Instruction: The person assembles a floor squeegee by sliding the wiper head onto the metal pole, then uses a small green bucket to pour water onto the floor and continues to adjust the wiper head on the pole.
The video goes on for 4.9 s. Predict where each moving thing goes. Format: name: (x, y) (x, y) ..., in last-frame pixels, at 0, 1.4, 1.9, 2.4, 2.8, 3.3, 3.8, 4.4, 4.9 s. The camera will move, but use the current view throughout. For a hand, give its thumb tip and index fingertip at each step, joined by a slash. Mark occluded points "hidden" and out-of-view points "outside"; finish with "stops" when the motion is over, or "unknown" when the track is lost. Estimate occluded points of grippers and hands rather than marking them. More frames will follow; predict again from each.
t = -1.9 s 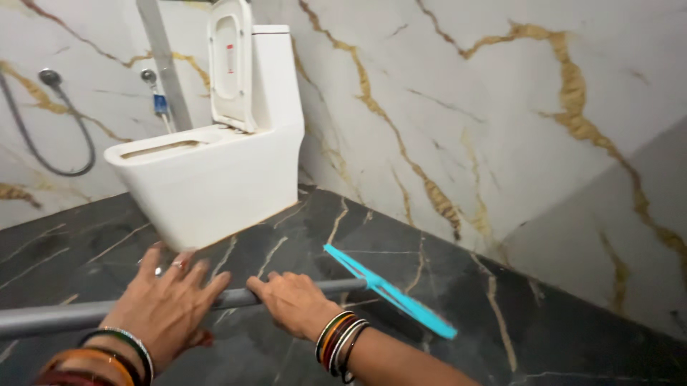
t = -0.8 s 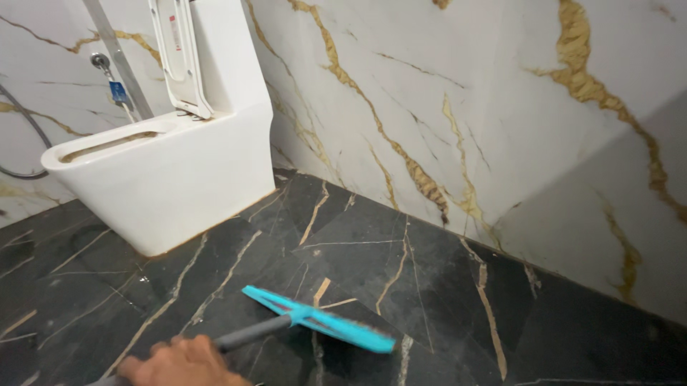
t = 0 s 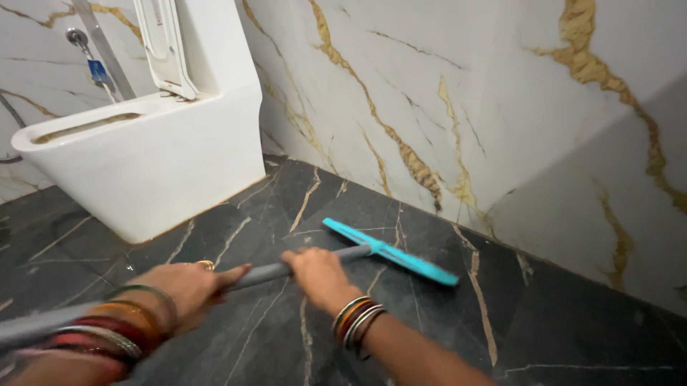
floor squeegee with grey pole and turquoise head: (268, 272) (234, 293) (317, 262) (184, 320) (348, 263) (248, 300) (319, 282) (327, 291) (345, 295)
left hand: (222, 296)/(249, 266) (176, 320)/(202, 287) (281, 276)/(308, 254) (108, 350)/(144, 317) (313, 273)/(332, 252) (190, 317)/(221, 288) (268, 302)/(296, 275) (277, 309)/(305, 285) (294, 313)/(325, 289)
right hand: (294, 275)/(286, 261) (271, 286)/(263, 282) (346, 265)/(341, 256) (227, 316)/(221, 312) (376, 264)/(372, 259) (285, 302)/(276, 295) (349, 283)/(347, 275) (363, 301)/(355, 285) (384, 299)/(376, 287)

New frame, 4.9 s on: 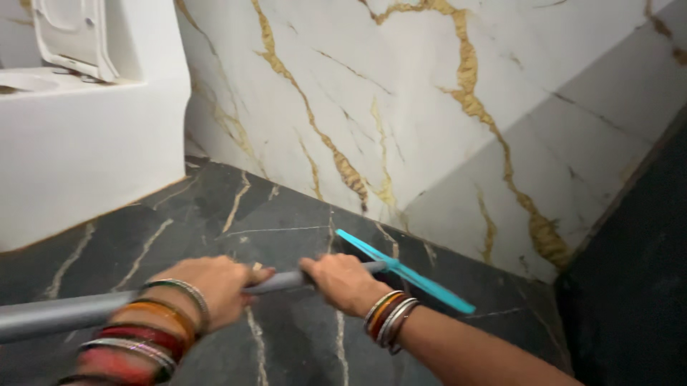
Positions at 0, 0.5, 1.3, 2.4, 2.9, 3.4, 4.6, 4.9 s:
floor squeegee with grey pole and turquoise head: (288, 280) (276, 306) (379, 272) (379, 276) (304, 289) (324, 264) (322, 280) (291, 290)
left hand: (246, 297)/(272, 274) (231, 330)/(266, 300) (354, 268)/(361, 263) (349, 291)/(363, 267) (249, 299)/(274, 278) (281, 275)/(301, 254) (289, 289)/(306, 273) (251, 306)/(273, 282)
right hand: (320, 283)/(312, 273) (312, 308)/(305, 304) (405, 284)/(399, 271) (403, 276)/(394, 270) (337, 302)/(332, 288) (355, 272)/(348, 265) (347, 288)/(343, 277) (311, 300)/(311, 289)

